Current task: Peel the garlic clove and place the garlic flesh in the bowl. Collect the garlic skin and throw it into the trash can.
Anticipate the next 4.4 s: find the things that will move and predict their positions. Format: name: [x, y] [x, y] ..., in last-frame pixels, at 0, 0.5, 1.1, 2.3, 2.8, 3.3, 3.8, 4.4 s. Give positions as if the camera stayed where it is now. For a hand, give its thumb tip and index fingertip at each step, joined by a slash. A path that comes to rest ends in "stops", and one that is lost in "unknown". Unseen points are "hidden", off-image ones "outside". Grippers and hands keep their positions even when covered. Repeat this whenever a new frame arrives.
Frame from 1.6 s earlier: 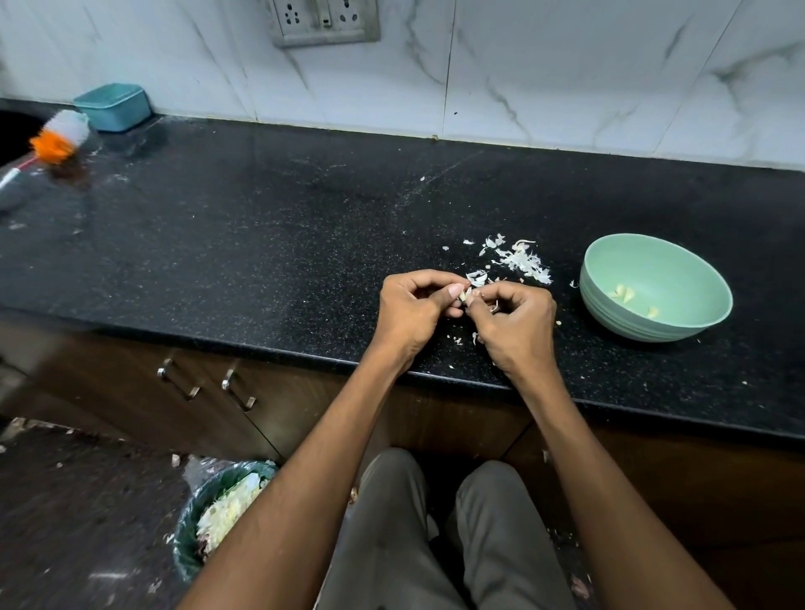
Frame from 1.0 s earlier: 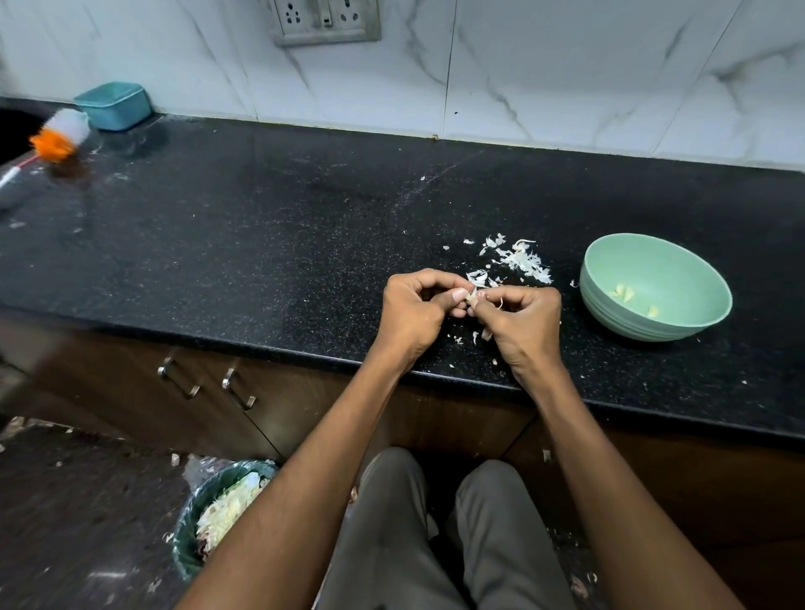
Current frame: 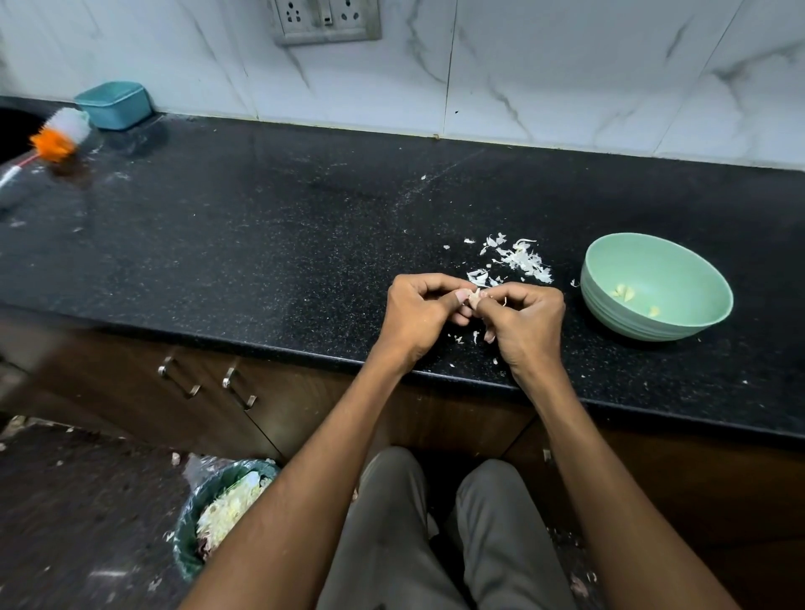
garlic clove: [473, 298] [462, 296] [465, 296] [584, 246] hidden hidden hidden hidden
pile of white garlic skins: [514, 260] [514, 260] [514, 260] [514, 260] [514, 260] [514, 260] [528, 254] [494, 235]
left hand: [461, 296]/[471, 292] [452, 294]/[460, 282] [460, 300]/[459, 293] [462, 302]/[462, 298] [462, 303]/[464, 300] [419, 266]/[433, 260] [393, 267]/[401, 252] [455, 246]/[435, 227]
right hand: [474, 295]/[475, 297] [496, 283]/[481, 296] [491, 299]/[481, 269] [592, 234]/[608, 213] [647, 249]/[647, 229] [448, 323]/[443, 292] [483, 275]/[489, 243] [472, 242]/[520, 227]

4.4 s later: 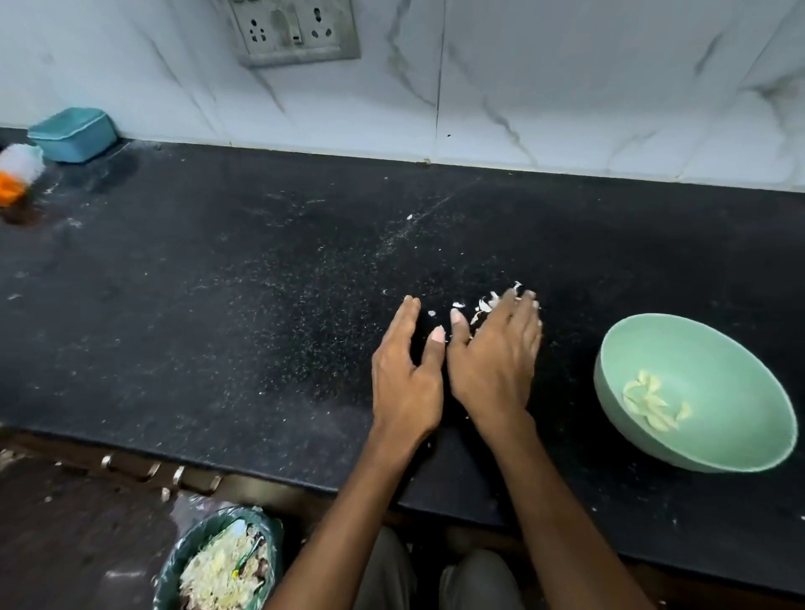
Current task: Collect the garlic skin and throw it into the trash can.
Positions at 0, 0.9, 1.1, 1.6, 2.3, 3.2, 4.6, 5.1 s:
pile of white garlic skins: [487, 309] [491, 326] [481, 347] [454, 351] [418, 387] [378, 435] hidden hidden
left hand: [438, 331]/[417, 296] [419, 361]/[406, 332] [407, 395]/[378, 359] [333, 459]/[366, 457] [376, 512]/[435, 525] [274, 531]/[269, 493] unknown
right hand: [461, 313]/[520, 291] [515, 298]/[524, 278] [496, 283]/[502, 266] [467, 314]/[448, 307] [440, 349]/[416, 338] [406, 359]/[384, 348] unknown

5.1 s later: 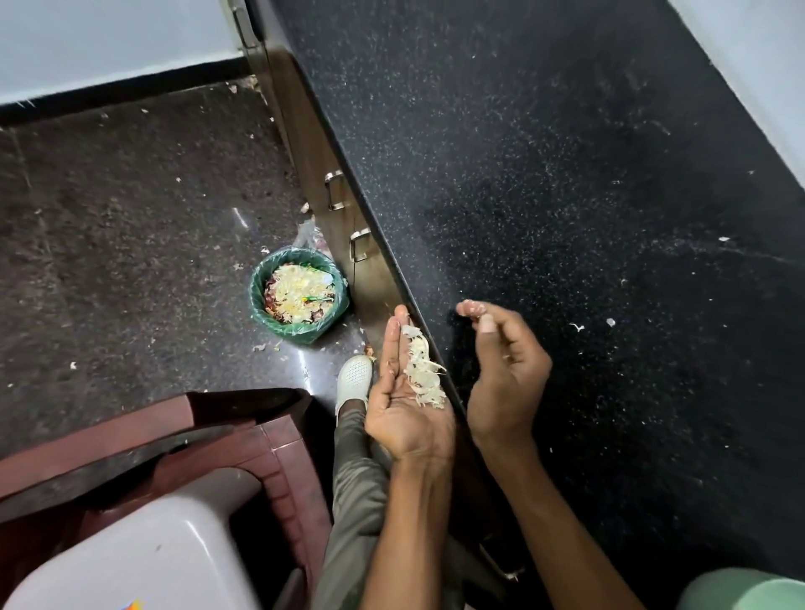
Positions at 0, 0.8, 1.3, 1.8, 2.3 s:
right hand: [491, 320]/[471, 309] [688, 371]/[697, 350] [539, 344]/[528, 310] [625, 329]/[625, 299] [599, 330]/[596, 297]

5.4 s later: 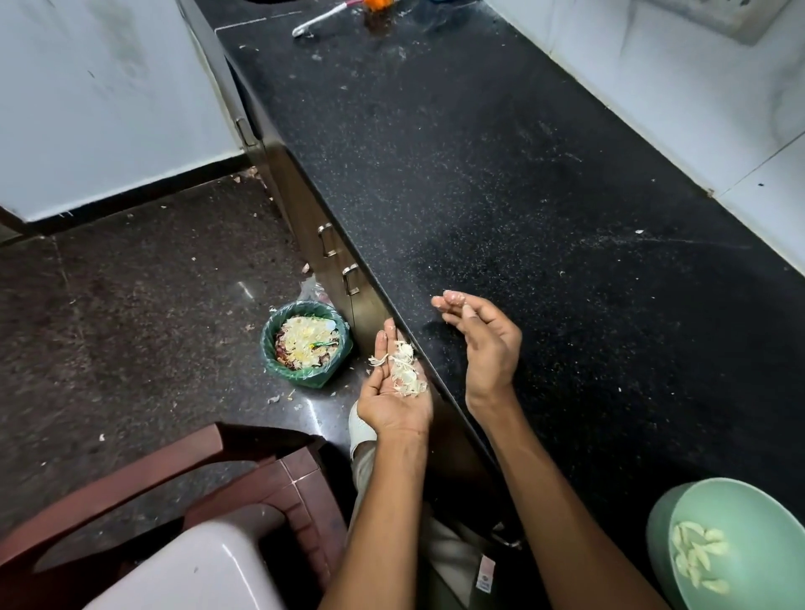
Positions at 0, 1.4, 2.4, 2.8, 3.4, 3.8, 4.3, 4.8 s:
pile of white garlic skins: [402, 370] [300, 281] [286, 273] [286, 273] hidden hidden hidden hidden
left hand: [390, 365]/[390, 333] [282, 275]/[288, 252] unknown
right hand: [465, 313]/[448, 297] [303, 244]/[292, 239] [276, 304]/[274, 302] [268, 276]/[273, 274] [269, 161]/[290, 151] [436, 239]/[434, 224] [375, 286]/[412, 248] [326, 230]/[339, 211]

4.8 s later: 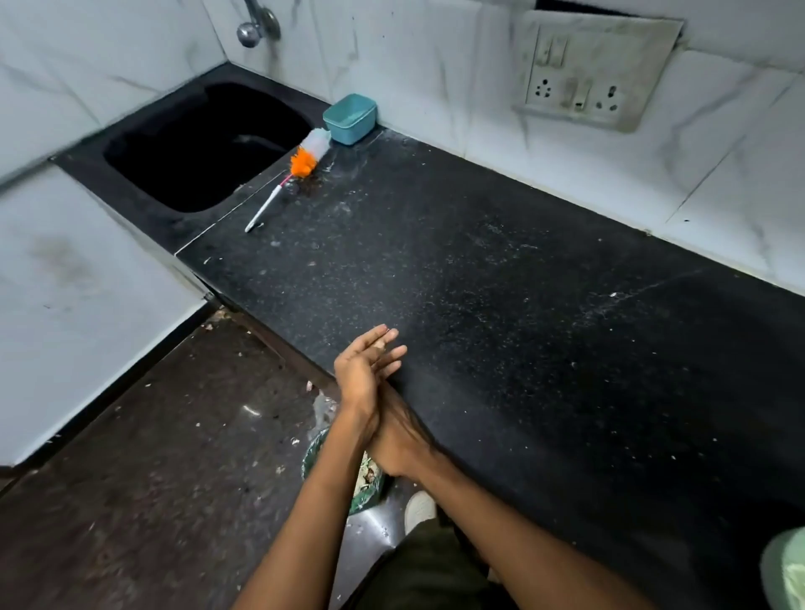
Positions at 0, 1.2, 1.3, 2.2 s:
left hand: [380, 353]/[386, 331] [613, 396]/[610, 363] [617, 394]/[610, 358] [692, 538]/[720, 499]
right hand: [366, 421]/[365, 392] [583, 435]/[602, 395] [647, 444]/[684, 415] [755, 546]/outside

